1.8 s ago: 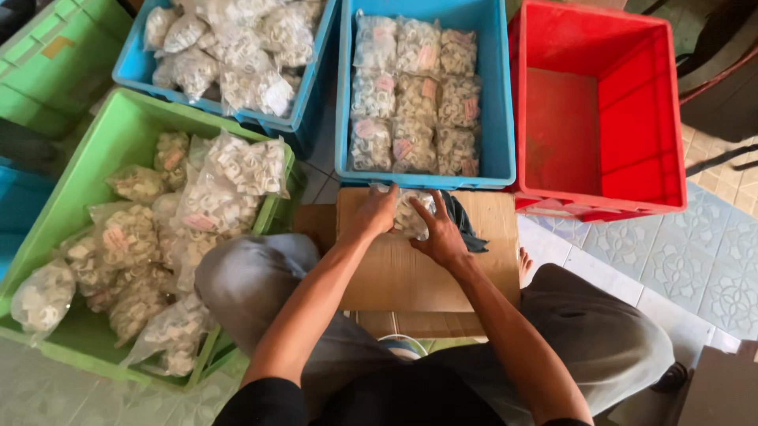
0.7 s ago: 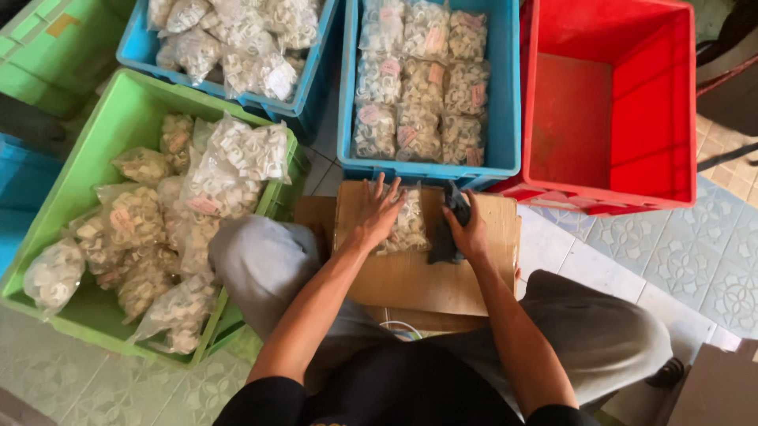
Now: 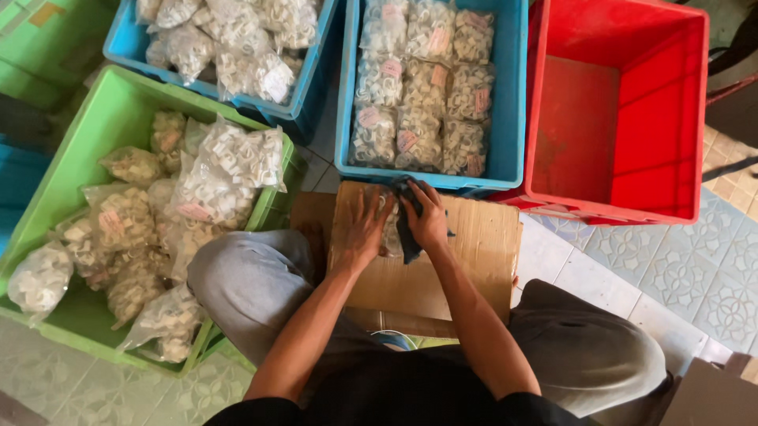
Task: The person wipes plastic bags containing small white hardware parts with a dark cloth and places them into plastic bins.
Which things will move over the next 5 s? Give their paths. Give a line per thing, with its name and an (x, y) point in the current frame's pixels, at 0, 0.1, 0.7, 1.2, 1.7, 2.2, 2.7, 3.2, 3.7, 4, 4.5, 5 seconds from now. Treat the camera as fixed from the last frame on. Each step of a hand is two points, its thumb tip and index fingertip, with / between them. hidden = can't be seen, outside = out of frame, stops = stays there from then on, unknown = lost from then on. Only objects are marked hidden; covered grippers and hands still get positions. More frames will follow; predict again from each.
clear plastic bag of white parts: (391, 227) (390, 226) (388, 215) (392, 230) (396, 220) (397, 219) (394, 226) (396, 226) (395, 229) (401, 208) (397, 219) (400, 231)
dark cloth: (406, 225) (405, 226) (402, 226) (417, 215) (413, 228) (415, 232) (414, 214) (414, 211) (416, 220) (406, 235) (418, 227) (428, 219)
left hand: (386, 260)/(392, 195) (378, 238)/(386, 192) (371, 249)/(389, 199) (404, 251)/(394, 195) (390, 248)/(383, 190) (397, 250)/(382, 190) (401, 251)/(379, 188) (400, 255)/(384, 187) (399, 258)/(390, 190) (389, 247)/(388, 189) (393, 253)/(391, 188) (402, 260)/(393, 192)
right hand: (403, 199)/(409, 182) (405, 212)/(413, 193) (389, 240)/(408, 216) (412, 204)/(423, 187) (399, 227)/(412, 223) (396, 231)/(405, 221) (399, 202)/(405, 189) (404, 198)/(412, 191) (413, 213)/(415, 197) (399, 246)/(399, 226) (404, 235)/(415, 215) (420, 213)/(436, 197)

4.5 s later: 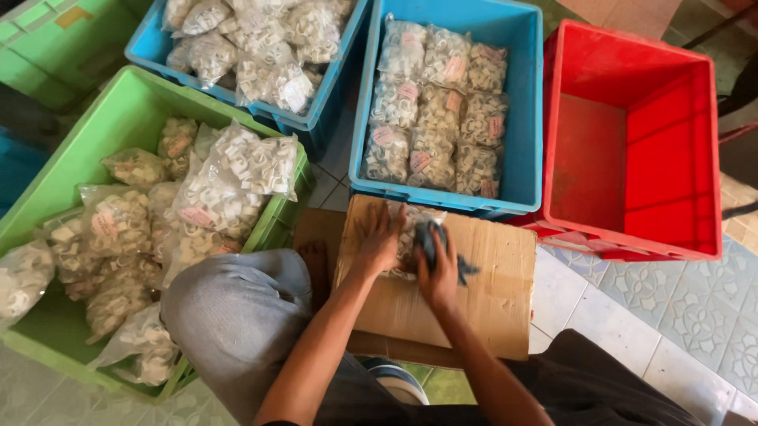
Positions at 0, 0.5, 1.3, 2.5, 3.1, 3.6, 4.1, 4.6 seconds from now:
clear plastic bag of white parts: (410, 234) (412, 247) (418, 240) (416, 260) (416, 261) (411, 263) (419, 251) (417, 245)
dark cloth: (430, 245) (441, 238) (434, 275) (454, 245) (450, 261) (438, 267) (424, 284) (427, 275)
left hand: (403, 271)/(405, 202) (413, 279)/(407, 206) (404, 273)/(408, 208) (403, 280)/(424, 236) (404, 255)/(425, 238) (405, 254)/(426, 241) (407, 251)/(426, 241) (411, 249)/(424, 239)
right hand: (417, 251)/(430, 230) (435, 229)/(451, 214) (417, 282)/(437, 257) (455, 241)/(470, 217) (444, 258)/(451, 237) (435, 272)/(437, 256) (417, 304)/(417, 289) (415, 295)/(411, 275)

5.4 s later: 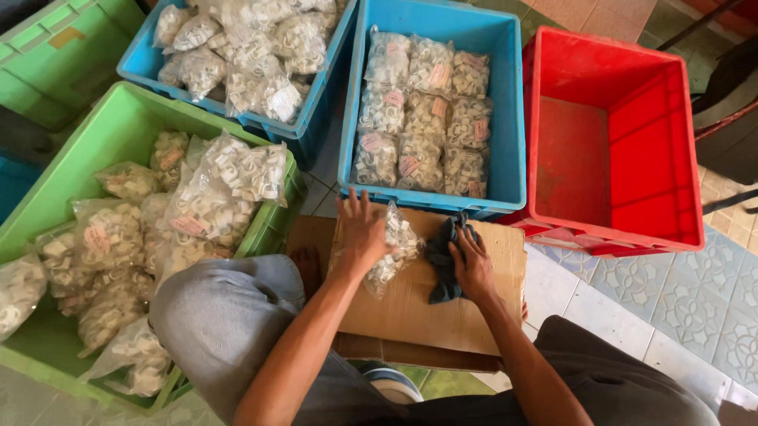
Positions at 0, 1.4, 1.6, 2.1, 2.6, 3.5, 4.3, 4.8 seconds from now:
clear plastic bag of white parts: (393, 246) (418, 237) (412, 255) (420, 236) (416, 233) (411, 255) (413, 255) (421, 257)
dark cloth: (448, 256) (428, 270) (444, 258) (418, 272) (421, 262) (430, 269) (432, 255) (463, 261)
left hand: (402, 253)/(379, 217) (394, 269)/(410, 225) (406, 284)/(418, 232) (387, 278)/(415, 230) (397, 287)/(416, 228) (397, 289)/(418, 230) (403, 270)/(418, 231) (426, 269)/(409, 224)
right hand: (449, 243)/(455, 228) (419, 294)/(421, 267) (442, 263)/(446, 241) (419, 287)/(412, 268) (426, 273)/(424, 253) (438, 279)/(429, 255) (432, 268)/(433, 249) (473, 248)/(475, 234)

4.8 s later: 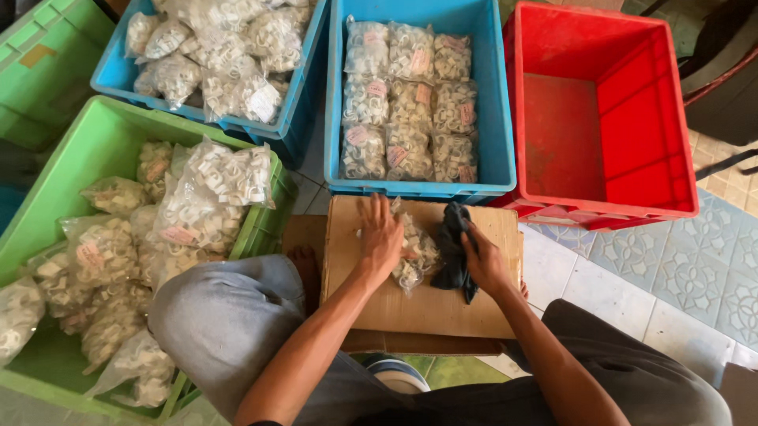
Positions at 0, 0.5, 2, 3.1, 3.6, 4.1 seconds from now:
dark cloth: (454, 250) (451, 241) (421, 248) (439, 243) (425, 236) (422, 246)
left hand: (417, 261)/(396, 217) (408, 276)/(398, 221) (395, 263)/(403, 229) (397, 283)/(407, 224) (406, 284)/(402, 222) (391, 253)/(407, 224)
right hand: (462, 236)/(463, 222) (460, 229)/(460, 212) (431, 263)/(425, 238) (444, 225)/(446, 211) (423, 240)/(426, 225) (420, 255)/(427, 230)

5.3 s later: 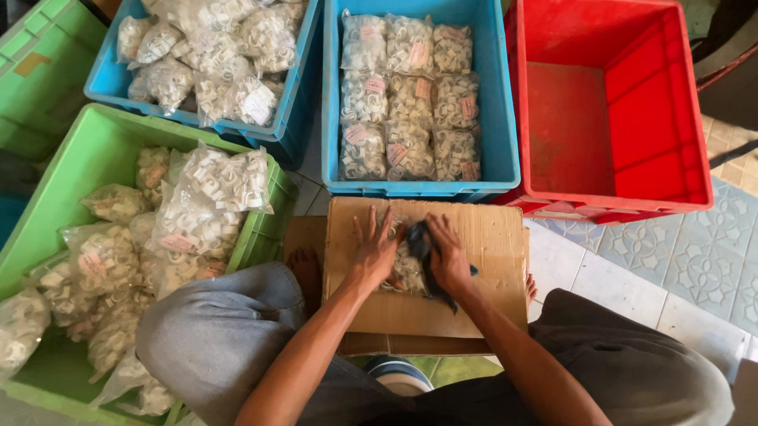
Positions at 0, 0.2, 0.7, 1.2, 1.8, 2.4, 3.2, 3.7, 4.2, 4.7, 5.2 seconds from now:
clear plastic bag of white parts: (405, 263) (409, 257) (413, 243) (411, 255) (413, 243) (409, 256) (412, 244) (409, 237) (400, 233) (397, 249) (413, 249)
dark cloth: (424, 252) (437, 243) (423, 285) (438, 264) (434, 304) (448, 287) (435, 270) (429, 261) (416, 264) (408, 245) (451, 257)
left hand: (397, 294)/(404, 228) (396, 282)/(406, 230) (384, 255)/(404, 223) (402, 293)/(403, 227) (394, 262)/(403, 225) (388, 285)/(408, 231) (395, 253)/(410, 223) (393, 255)/(402, 220) (394, 252)/(404, 224) (391, 262)/(403, 223) (413, 268)/(401, 219)
right hand: (429, 241)/(425, 218) (448, 221)/(443, 193) (419, 303)/(415, 277) (440, 215)/(440, 194) (427, 297)/(419, 273) (464, 256)/(463, 241) (425, 234)/(425, 219) (423, 227)/(437, 212) (414, 234)/(421, 216) (398, 246)/(412, 221) (460, 245)/(461, 239)

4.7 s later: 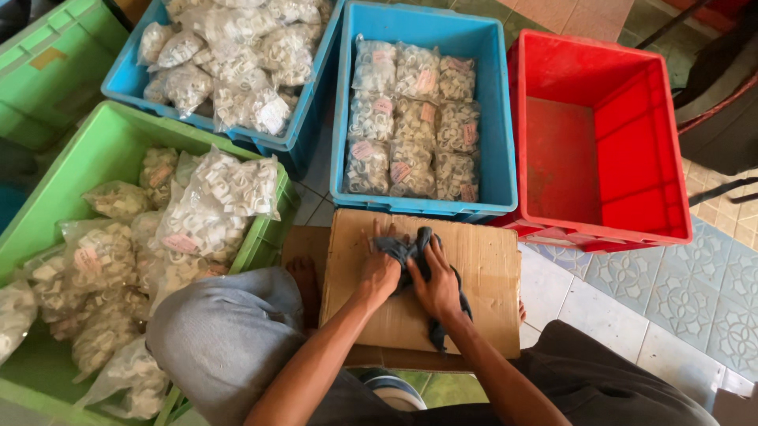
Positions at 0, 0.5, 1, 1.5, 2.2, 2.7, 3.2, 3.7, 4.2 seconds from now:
clear plastic bag of white parts: (403, 264) (417, 265) (392, 251) (404, 261) (403, 268) (399, 263) (413, 247) (413, 251) (405, 261)
dark cloth: (415, 260) (453, 275) (448, 275) (452, 266) (428, 266) (416, 262) (440, 292) (443, 299) (446, 286)
left hand: (395, 276)/(410, 239) (417, 284)/(407, 235) (384, 230)/(377, 232) (406, 267)/(395, 222) (395, 280)/(398, 237) (398, 298)/(402, 226) (387, 268)/(402, 225) (400, 255)/(399, 226) (392, 271)/(402, 228)
right hand: (404, 261)/(419, 237) (462, 264)/(464, 258) (439, 258)/(446, 258) (459, 241)/(469, 250) (430, 260)/(436, 243) (406, 266)/(410, 250) (402, 297)/(406, 272) (402, 308)/(399, 282) (426, 233)/(430, 219)

